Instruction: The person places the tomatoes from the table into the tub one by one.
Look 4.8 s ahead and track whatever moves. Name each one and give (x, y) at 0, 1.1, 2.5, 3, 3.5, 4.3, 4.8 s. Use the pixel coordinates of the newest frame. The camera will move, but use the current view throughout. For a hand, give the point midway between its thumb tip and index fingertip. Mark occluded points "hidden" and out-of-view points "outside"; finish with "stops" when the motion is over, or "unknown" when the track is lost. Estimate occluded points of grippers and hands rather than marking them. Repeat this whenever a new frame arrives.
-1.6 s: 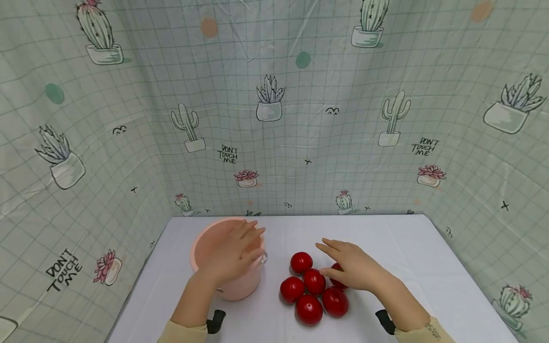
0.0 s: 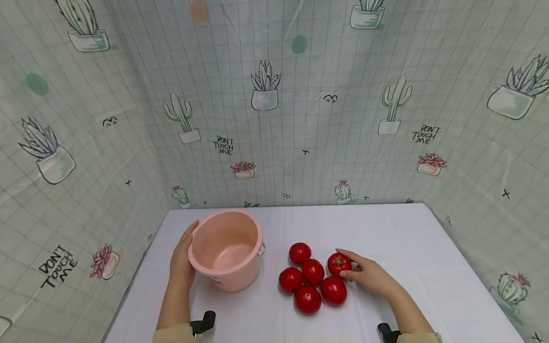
red tomato with green stem: (339, 264) (302, 218) (211, 243) (213, 255) (221, 251) stops
right hand: (338, 260) (303, 213) (210, 240) (212, 246) (229, 225) (311, 243) (327, 269)

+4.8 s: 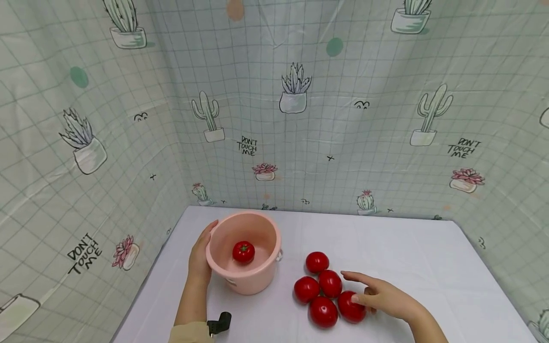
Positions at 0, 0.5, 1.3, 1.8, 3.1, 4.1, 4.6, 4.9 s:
red tomato: (351, 306) (351, 306) (350, 306) (354, 299) (318, 247) (262, 230) (246, 231) (235, 235)
right hand: (347, 283) (351, 297) (351, 297) (355, 291) (319, 243) (265, 225) (245, 227) (233, 233)

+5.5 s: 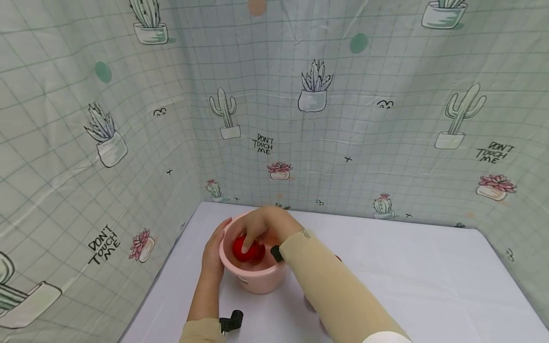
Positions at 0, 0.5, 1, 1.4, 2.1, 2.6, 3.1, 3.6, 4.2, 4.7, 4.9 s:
red tomato: (244, 249) (270, 266) stops
red tomato: (344, 289) (344, 289) (344, 289) (344, 289) (344, 289) (345, 289) (346, 290) (347, 290) (355, 286) (354, 275) (352, 270)
right hand: (240, 247) (241, 240) (288, 234) (333, 254) (346, 270) (347, 282) (347, 283) (349, 283) (356, 277) (356, 267) (354, 262)

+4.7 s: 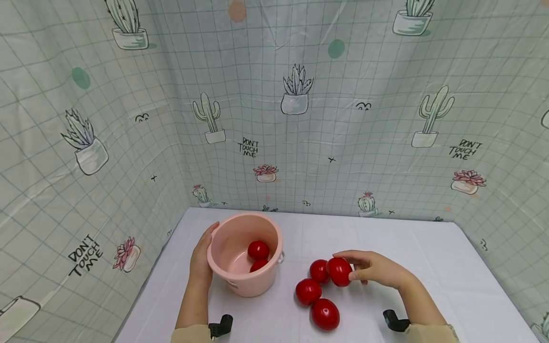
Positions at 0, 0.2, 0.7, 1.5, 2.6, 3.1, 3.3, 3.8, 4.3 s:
red tomato: (340, 272) (337, 266) (332, 255) (305, 241) (267, 228) (246, 229) (241, 232) (235, 239) (232, 246)
right hand: (342, 264) (340, 259) (335, 249) (308, 235) (268, 222) (248, 224) (242, 226) (233, 233) (229, 241)

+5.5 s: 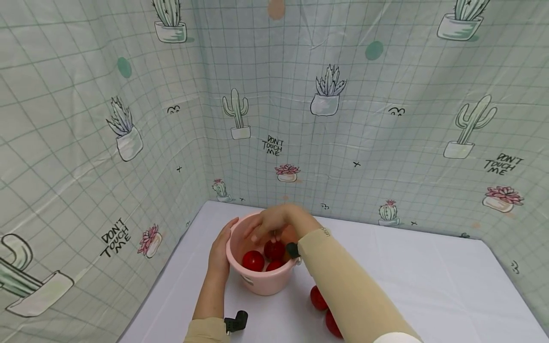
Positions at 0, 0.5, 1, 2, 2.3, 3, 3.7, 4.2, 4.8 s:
red tomato: (340, 279) (340, 279) (340, 279) (340, 279) (340, 279) (343, 279) (342, 276) (340, 265) (338, 247)
right hand: (251, 239) (264, 224) (316, 234) (343, 267) (343, 268) (342, 272) (342, 269) (341, 259) (338, 240)

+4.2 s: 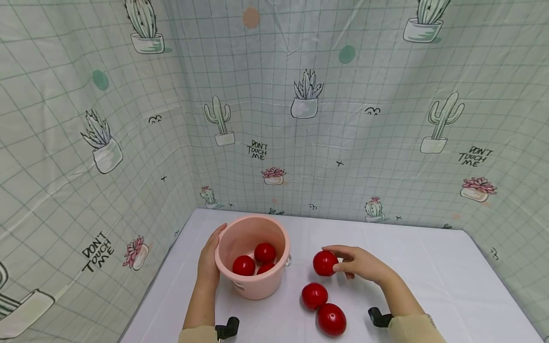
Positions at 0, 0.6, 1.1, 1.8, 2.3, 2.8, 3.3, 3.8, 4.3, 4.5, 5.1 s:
red tomato: (325, 263) (322, 245) (314, 230) (291, 218) (267, 221) (249, 228) (240, 238) (237, 244) (243, 263) stops
right hand: (329, 257) (325, 239) (317, 224) (294, 213) (270, 215) (250, 222) (240, 231) (236, 239) (234, 240) (235, 240) (252, 228)

